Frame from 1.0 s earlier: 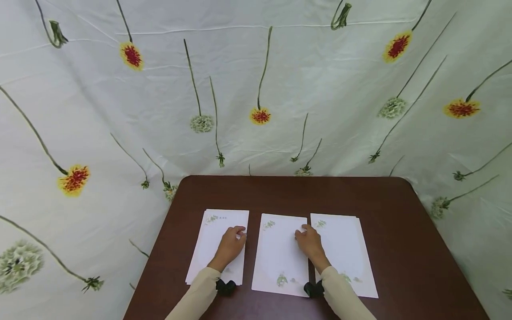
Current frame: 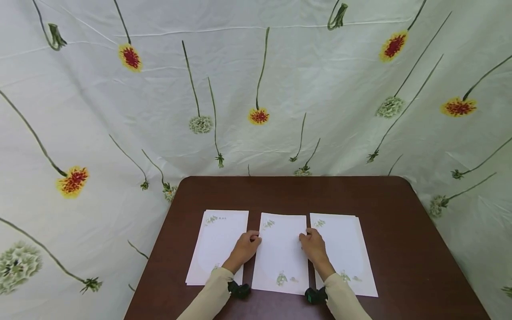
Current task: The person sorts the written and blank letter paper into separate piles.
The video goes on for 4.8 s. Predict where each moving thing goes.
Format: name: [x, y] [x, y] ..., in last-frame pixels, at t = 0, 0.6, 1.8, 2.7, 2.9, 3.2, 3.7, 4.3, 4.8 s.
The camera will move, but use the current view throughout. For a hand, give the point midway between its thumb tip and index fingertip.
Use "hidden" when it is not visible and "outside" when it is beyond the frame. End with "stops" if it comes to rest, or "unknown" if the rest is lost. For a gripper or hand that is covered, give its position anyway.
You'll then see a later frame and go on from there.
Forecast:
blank floral letter sheet: [282, 252] [282, 252] [279, 250] [286, 245] [291, 244] [306, 241] [330, 247] [339, 251] [337, 252]
left hand: [250, 235] [250, 234] [247, 232] [253, 229] [258, 228] [269, 228] [294, 234] [303, 241] [306, 244]
right hand: [295, 231] [295, 230] [293, 231] [299, 231] [306, 229] [320, 227] [342, 230] [353, 235] [352, 239]

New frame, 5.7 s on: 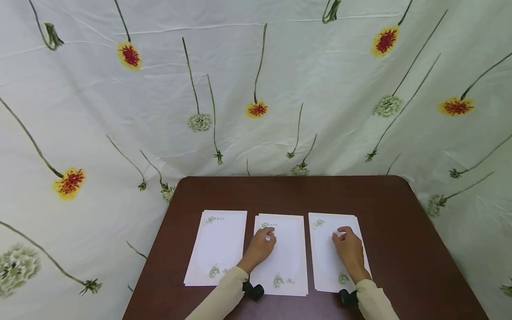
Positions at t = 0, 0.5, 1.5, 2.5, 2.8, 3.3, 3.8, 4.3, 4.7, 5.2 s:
written floral letter sheet: [281, 253] [281, 253] [275, 250] [275, 248] [275, 247] [273, 247] [257, 240] [232, 238] [219, 241] [216, 244]
left hand: [264, 233] [244, 231] [244, 232] [246, 229] [246, 229] [244, 228] [227, 225] [201, 228] [187, 231] [185, 233]
right hand: [326, 232] [302, 229] [290, 236] [291, 233] [291, 232] [289, 230] [274, 225] [249, 224] [235, 226] [231, 229]

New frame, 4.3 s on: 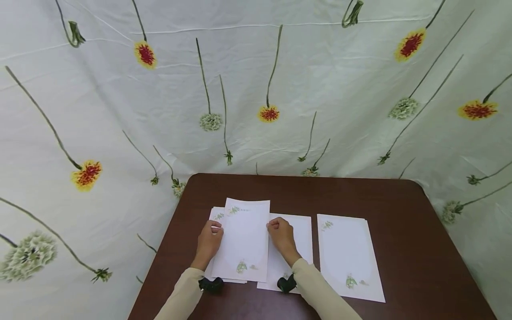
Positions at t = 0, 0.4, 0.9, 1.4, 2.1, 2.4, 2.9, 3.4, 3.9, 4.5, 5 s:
written floral letter sheet: [243, 239] [230, 241] stops
blank floral letter sheet: [296, 245] [296, 245] [296, 245] [296, 245] [296, 245] [296, 245] [296, 245] [287, 251] stops
left hand: [211, 228] [197, 230] [194, 232] [194, 233] [216, 232] [239, 234] [253, 238] stops
right hand: [259, 224] [244, 226] [240, 229] [241, 232] [259, 224] [279, 224] [298, 237] [298, 238] [301, 235] stops

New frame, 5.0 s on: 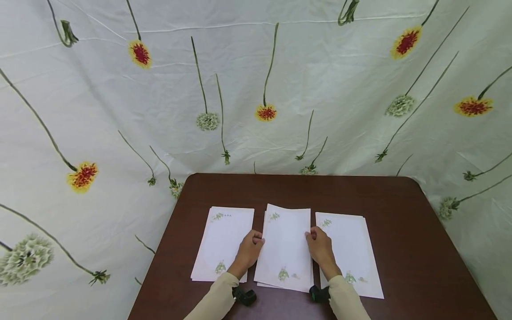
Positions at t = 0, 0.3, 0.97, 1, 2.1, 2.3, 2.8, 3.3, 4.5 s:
blank floral letter sheet: [286, 247] [289, 246] [323, 244] [325, 244] [348, 253] stops
left hand: [254, 237] [256, 238] [285, 239] [287, 239] [313, 247] [312, 248] [309, 249] [293, 242] [252, 234]
right hand: [298, 232] [304, 229] [336, 226] [339, 226] [361, 236] [359, 237] [357, 241] [352, 238] [300, 237]

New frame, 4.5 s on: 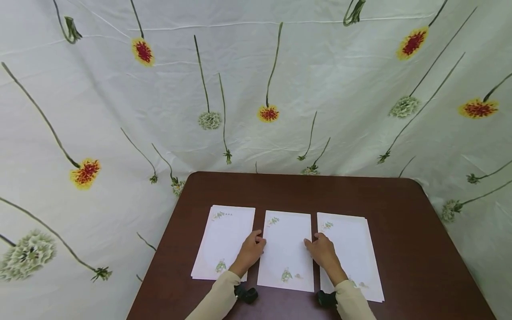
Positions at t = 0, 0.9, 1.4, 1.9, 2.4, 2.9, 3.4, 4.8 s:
blank floral letter sheet: [286, 250] [287, 250] [287, 250] [286, 249] [287, 248] [297, 244] [321, 242] [346, 255]
left hand: [253, 233] [255, 234] [255, 234] [253, 233] [254, 233] [263, 231] [285, 231] [310, 244]
right hand: [301, 237] [298, 237] [298, 237] [299, 236] [300, 233] [310, 227] [337, 228] [361, 242]

